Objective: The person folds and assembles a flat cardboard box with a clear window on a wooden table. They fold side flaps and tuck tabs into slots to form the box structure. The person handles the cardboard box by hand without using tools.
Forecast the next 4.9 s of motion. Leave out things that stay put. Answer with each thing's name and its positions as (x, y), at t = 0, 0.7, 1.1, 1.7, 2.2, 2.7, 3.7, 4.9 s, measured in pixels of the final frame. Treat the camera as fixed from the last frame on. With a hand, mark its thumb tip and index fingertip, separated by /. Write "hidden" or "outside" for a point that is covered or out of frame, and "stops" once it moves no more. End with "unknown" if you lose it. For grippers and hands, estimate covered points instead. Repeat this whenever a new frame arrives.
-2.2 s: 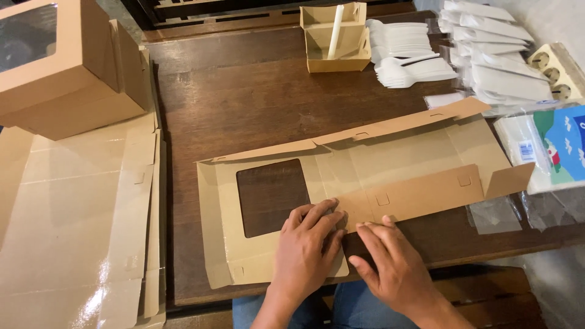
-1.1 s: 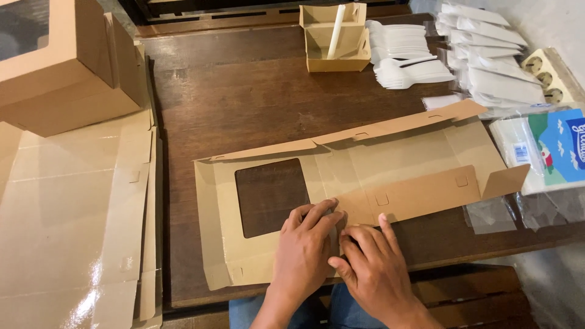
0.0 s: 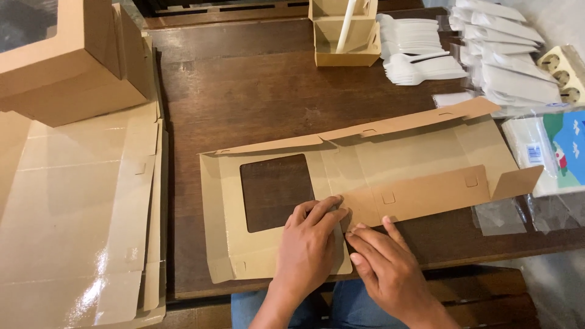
left hand: (327, 228)/(344, 213) (328, 230)/(346, 212) (326, 232)/(345, 212) (334, 232)/(345, 213) (333, 226)/(340, 216) (350, 290)/(338, 234) (331, 222)/(313, 216) (329, 234)/(324, 213)
right hand: (358, 254)/(349, 234) (383, 244)/(379, 225) (369, 244)/(379, 227) (337, 250)/(343, 236) (349, 249)/(344, 232) (364, 244)/(357, 226) (346, 233)/(348, 211) (340, 242)/(335, 230)

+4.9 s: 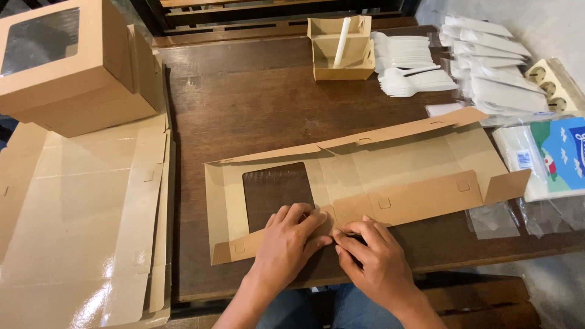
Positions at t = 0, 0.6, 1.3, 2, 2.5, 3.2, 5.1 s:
unfolded cardboard box with clear window: (357, 181) (359, 180) (358, 180) (358, 180) (358, 179) (360, 178) (414, 166)
left hand: (329, 238)/(324, 217) (293, 242)/(311, 224) (283, 249)/(271, 222) (255, 255)/(256, 229) (234, 254)/(256, 231) (246, 254)/(259, 233) (313, 237)/(319, 221)
right hand: (340, 245)/(334, 233) (340, 245)/(335, 233) (340, 245)/(335, 234) (341, 245)/(334, 234) (341, 246)/(334, 234) (460, 200)/(492, 178) (551, 191)/(535, 183)

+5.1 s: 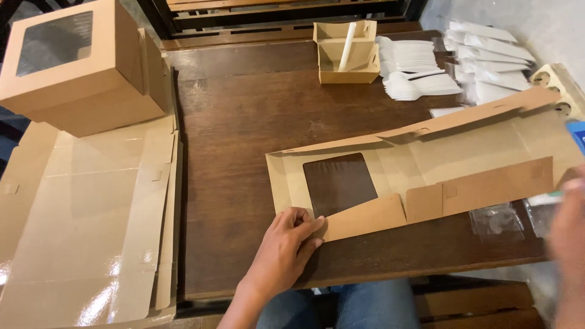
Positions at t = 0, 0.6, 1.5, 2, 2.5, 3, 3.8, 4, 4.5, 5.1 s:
left hand: (317, 239)/(323, 223) (305, 233)/(322, 222) (296, 235)/(318, 222) (294, 237)/(317, 222) (307, 236)/(317, 222) (314, 239)/(318, 224) (316, 239)/(318, 222) (315, 238)/(319, 223) (314, 236)/(318, 221) (313, 233)/(317, 221)
right hand: (556, 195)/(540, 188) (389, 246)/(387, 227) (310, 267)/(307, 253) (295, 278)/(296, 264) (317, 273)/(321, 260) (358, 255)/(363, 245) (382, 253)/(393, 233) (381, 253)/(395, 230) (379, 253)/(392, 223) (321, 278)/(334, 240)

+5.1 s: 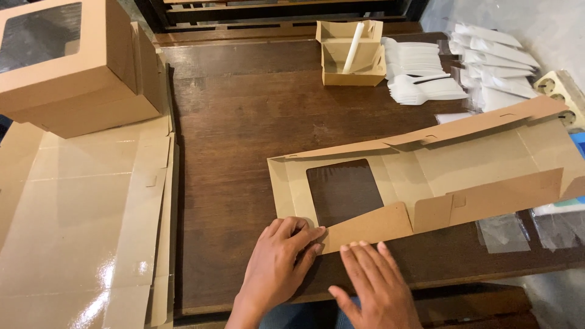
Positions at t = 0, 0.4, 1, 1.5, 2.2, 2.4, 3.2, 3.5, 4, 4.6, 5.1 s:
right hand: (326, 290)/(340, 250) (303, 294)/(312, 272) (306, 289)/(311, 273) (348, 275)/(354, 265) (383, 262)/(394, 247) (370, 260)/(385, 236) (295, 297)/(309, 252) (299, 293)/(309, 251) (301, 295)/(307, 260) (345, 279)/(351, 246) (391, 263)/(399, 234)

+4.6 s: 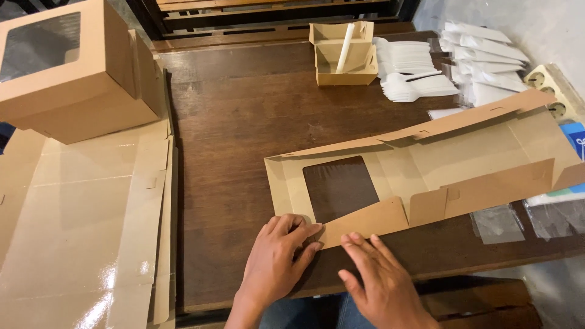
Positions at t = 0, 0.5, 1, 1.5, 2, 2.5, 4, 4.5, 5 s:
right hand: (343, 273)/(348, 240) (387, 256)/(394, 226) (344, 267)/(357, 237) (297, 290)/(304, 258) (326, 276)/(331, 247) (386, 253)/(393, 227) (299, 290)/(300, 266) (306, 284)/(306, 261) (347, 269)/(347, 253)

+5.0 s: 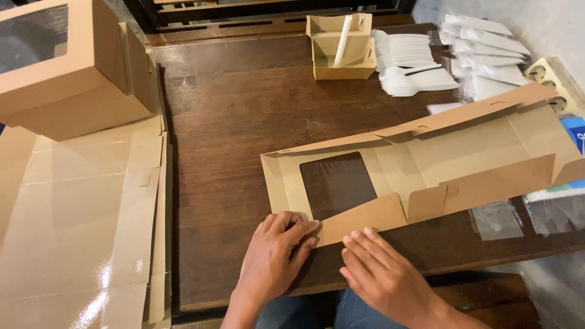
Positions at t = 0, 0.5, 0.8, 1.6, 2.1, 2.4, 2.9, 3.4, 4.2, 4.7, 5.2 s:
left hand: (314, 238)/(317, 223) (314, 239)/(317, 224) (314, 239)/(317, 224) (314, 238)/(318, 223) (311, 234)/(318, 224) (298, 247)/(317, 223) (302, 246)/(304, 220) (303, 245)/(300, 218) (296, 247)/(291, 218) (282, 247)/(288, 220) (283, 239)/(289, 220)
right hand: (345, 266)/(345, 250) (386, 248)/(390, 239) (386, 254)/(396, 233) (349, 253)/(381, 204) (290, 302)/(320, 227) (292, 303)/(313, 230) (321, 286)/(325, 233) (316, 284)/(319, 237) (317, 282)/(319, 239) (315, 284)/(314, 242) (299, 297)/(295, 247)

